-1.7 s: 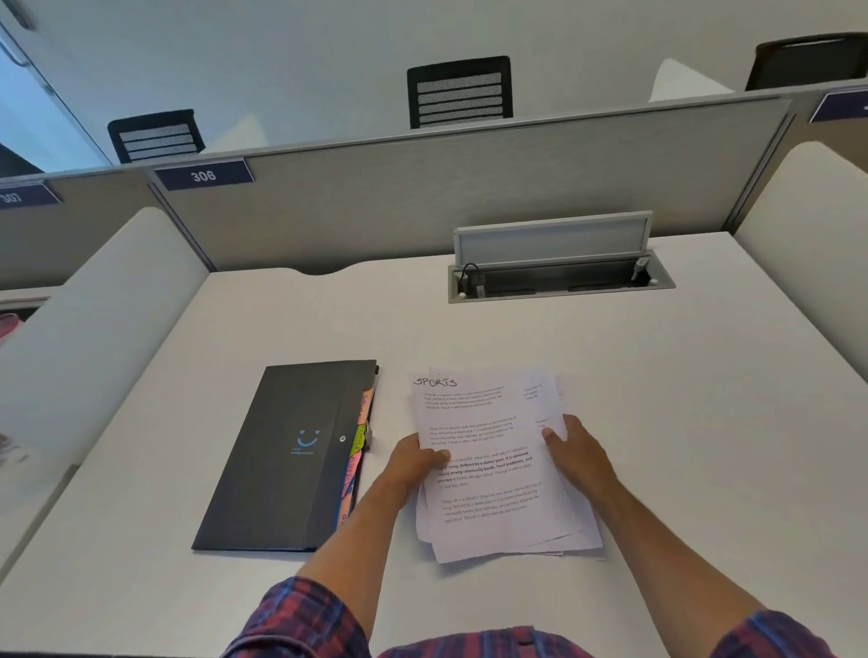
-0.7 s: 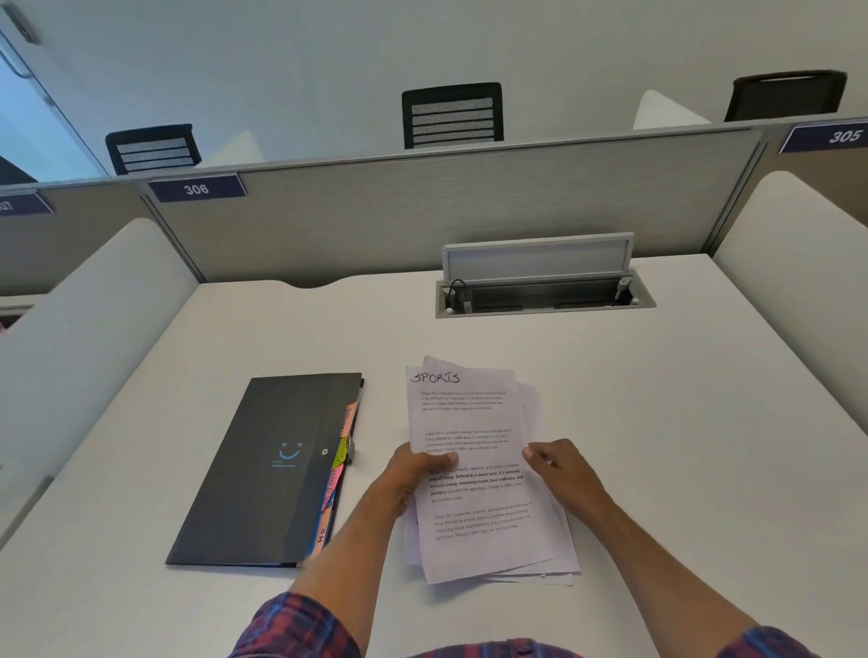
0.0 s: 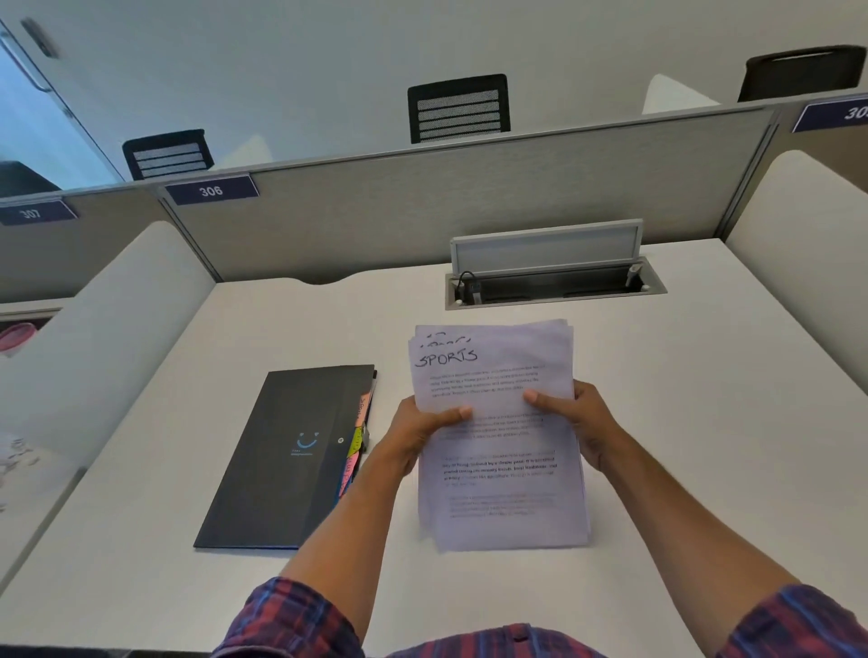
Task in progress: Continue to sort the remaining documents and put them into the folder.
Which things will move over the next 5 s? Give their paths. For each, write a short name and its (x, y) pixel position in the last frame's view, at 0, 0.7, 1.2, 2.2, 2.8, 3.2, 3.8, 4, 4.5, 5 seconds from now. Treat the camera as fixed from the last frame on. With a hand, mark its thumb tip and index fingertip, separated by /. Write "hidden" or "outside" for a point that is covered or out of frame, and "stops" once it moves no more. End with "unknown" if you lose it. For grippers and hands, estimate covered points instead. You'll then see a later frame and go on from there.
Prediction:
stack of printed papers labeled SPORTS: (499, 434) (483, 377) (487, 384) (498, 448) (492, 451) (487, 454) (487, 456) (492, 455) (503, 451) (456, 411)
black smiley folder with colored tabs: (290, 453) (290, 453) (290, 453) (290, 453) (290, 453) (294, 447) (295, 450) (303, 447) (344, 453) (355, 453)
left hand: (472, 418)/(463, 398) (462, 404)/(452, 390) (454, 397)/(448, 392) (435, 451)/(442, 460) (398, 426)/(399, 427) (349, 466)/(330, 448) (339, 460)/(340, 428) (340, 442)/(342, 420) (372, 436)/(377, 430) (372, 434)/(392, 419)
right hand: (526, 396)/(524, 385) (509, 394)/(508, 377) (515, 392)/(520, 379) (533, 439)/(542, 432) (525, 451)/(538, 433) (522, 451)/(535, 437) (525, 451)/(540, 437) (535, 443)/(537, 444) (548, 426)/(543, 422) (501, 391)/(496, 386)

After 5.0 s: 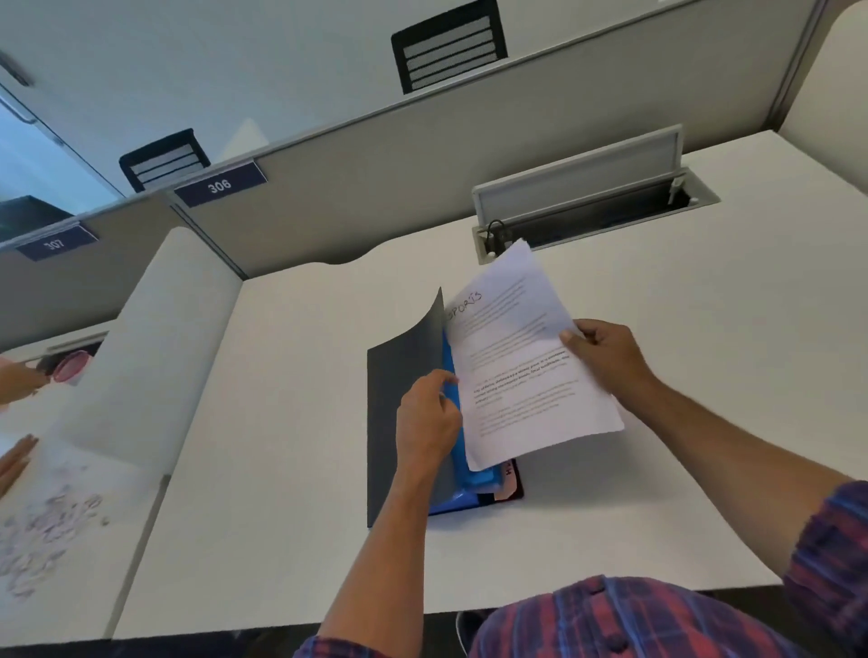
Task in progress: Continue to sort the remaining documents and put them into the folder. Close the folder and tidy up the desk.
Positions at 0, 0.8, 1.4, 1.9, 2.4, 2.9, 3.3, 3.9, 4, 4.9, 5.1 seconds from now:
stack of printed papers labeled SPORTS: (523, 362) (544, 308) (492, 364) (480, 374) (486, 427) (506, 453) (531, 450) (557, 454) (557, 454) hidden hidden
black smiley folder with colored tabs: (427, 421) (432, 421) (424, 423) (422, 421) (441, 419) (456, 417) (473, 414) (491, 419) (497, 418) (540, 399) (540, 399)
left hand: (438, 400)/(456, 382) (433, 397)/(441, 375) (431, 394)/(433, 371) (426, 391)/(429, 367) (446, 390)/(455, 369) (468, 385)/(473, 371) (493, 381)/(494, 369) (535, 384)/(526, 371) (543, 389)/(534, 372) (539, 442)/(505, 385) (539, 443)/(505, 387)
right hand: (565, 334)/(558, 330) (597, 302)/(590, 298) (531, 333)/(520, 333) (515, 337)/(515, 351) (474, 372)/(481, 389) (478, 386)/(479, 396) (501, 385)/(499, 380) (555, 369)/(580, 356) (564, 370)/(578, 369) (612, 358)/(612, 351) (593, 382)/(590, 366)

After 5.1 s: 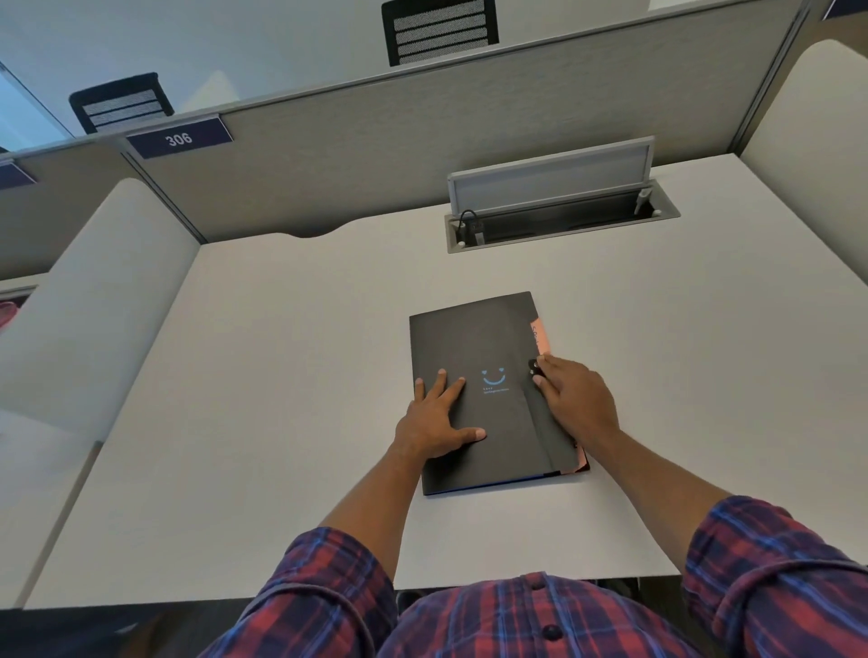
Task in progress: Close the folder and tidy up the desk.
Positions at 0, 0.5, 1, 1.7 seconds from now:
left hand: (485, 433)/(460, 376) (491, 425)/(470, 367) stops

